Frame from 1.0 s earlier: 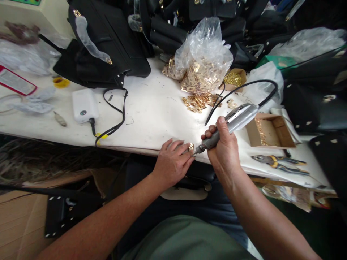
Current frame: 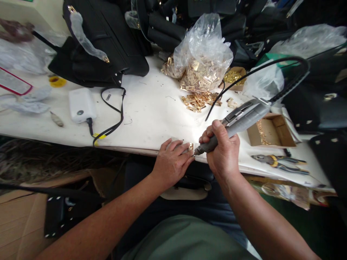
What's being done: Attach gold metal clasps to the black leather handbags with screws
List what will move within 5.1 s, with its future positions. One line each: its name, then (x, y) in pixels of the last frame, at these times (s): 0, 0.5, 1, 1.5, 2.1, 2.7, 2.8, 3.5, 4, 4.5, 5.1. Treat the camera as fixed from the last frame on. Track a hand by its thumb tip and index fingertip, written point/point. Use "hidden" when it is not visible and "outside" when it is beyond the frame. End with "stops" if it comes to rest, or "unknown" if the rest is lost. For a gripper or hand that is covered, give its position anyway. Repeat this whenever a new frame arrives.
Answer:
gray electric screwdriver: (234, 124) (235, 125) (236, 125) (244, 118) (227, 117) (218, 116) (219, 114) (222, 113) (322, 97) (287, 98) (263, 115)
right hand: (215, 120)/(214, 133) (217, 120)/(217, 133) (216, 121)/(216, 134) (221, 115)/(218, 129) (199, 119)/(200, 128) (192, 124)/(195, 134) (192, 124)/(195, 133) (200, 117)/(198, 131) (297, 91)/(280, 108) (267, 94)/(261, 106) (256, 106)/(242, 120)

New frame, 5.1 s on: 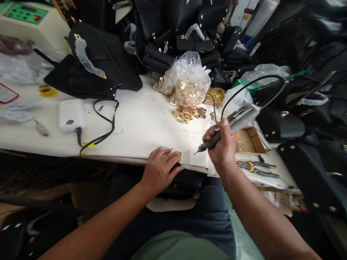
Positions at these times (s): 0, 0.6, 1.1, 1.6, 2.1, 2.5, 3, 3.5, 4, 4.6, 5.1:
gray electric screwdriver: (230, 126) (208, 132) (208, 132) (209, 133) (208, 133) (209, 134) (209, 135) (203, 139) (200, 142) (196, 144) (213, 135)
right hand: (224, 119)/(218, 131) (201, 125)/(198, 137) (201, 127)/(197, 139) (199, 128)/(196, 141) (199, 130)/(196, 141) (199, 130)/(196, 142) (194, 135)/(190, 148) (184, 143)/(185, 152) (178, 146)/(185, 151) (173, 151)/(180, 154) (196, 136)/(195, 145)

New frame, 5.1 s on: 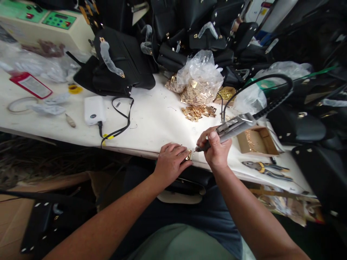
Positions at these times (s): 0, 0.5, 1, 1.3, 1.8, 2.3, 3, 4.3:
gray electric screwdriver: (228, 130) (220, 127) (219, 129) (215, 128) (210, 125) (196, 125) (198, 131) (198, 131)
black leather handbag: (187, 182) (186, 180) (186, 179) (186, 179) (188, 182) (188, 183) (188, 183) (201, 228)
gold metal clasp: (189, 155) (189, 154) (189, 154) (189, 153) (189, 154) (189, 154) (188, 158) (209, 199)
left hand: (192, 162)/(190, 154) (193, 162)/(191, 153) (193, 162)/(191, 153) (192, 162)/(191, 154) (192, 162)/(191, 154) (192, 161)/(187, 157) (189, 163)/(181, 164) (199, 189)/(202, 188)
right hand: (210, 131)/(207, 140) (200, 130)/(198, 139) (194, 134)/(196, 141) unknown

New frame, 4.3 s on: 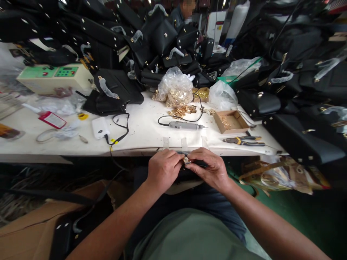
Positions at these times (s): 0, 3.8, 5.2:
black leather handbag: (152, 78) (147, 77) (173, 176)
right hand: (188, 168)/(187, 160) (139, 89)/(140, 75) (195, 194)/(185, 185)

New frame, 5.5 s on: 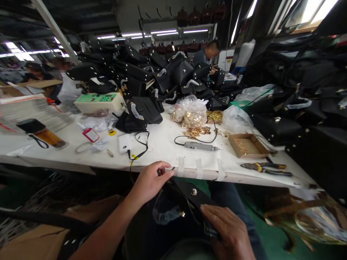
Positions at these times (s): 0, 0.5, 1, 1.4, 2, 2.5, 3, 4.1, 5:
black leather handbag: (182, 209) (165, 210) (148, 222) (159, 215) (186, 205) (193, 175) (191, 169) (185, 187) (192, 183)
gold metal clasp: hidden hidden hidden hidden hidden hidden (190, 130) (190, 150) (191, 161)
left hand: (173, 170)/(171, 167) (181, 175)/(181, 161) (161, 187)/(152, 187) (151, 192)/(154, 187) (176, 177)/(179, 175) (189, 155)/(186, 161) (188, 155)/(187, 160) (189, 166)/(190, 166) (190, 161)/(190, 163)
right hand: (215, 230)/(199, 211) (168, 240)/(164, 227) (158, 240)/(154, 226) (168, 213)/(167, 191) (190, 174)/(198, 185) (195, 149)/(200, 155) (193, 131)/(193, 131) (196, 154)/(194, 153) (193, 163)/(191, 163)

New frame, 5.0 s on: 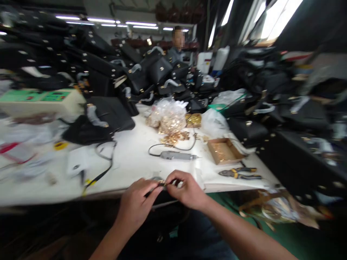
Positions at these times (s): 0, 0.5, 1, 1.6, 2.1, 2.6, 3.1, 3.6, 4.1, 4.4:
black leather handbag: (163, 217) (163, 220) (163, 224) (152, 225) (149, 223) (150, 222) (153, 219) stops
gold metal clasp: (163, 184) (164, 183) (165, 182) (158, 189) (156, 190) (156, 190) (159, 182) stops

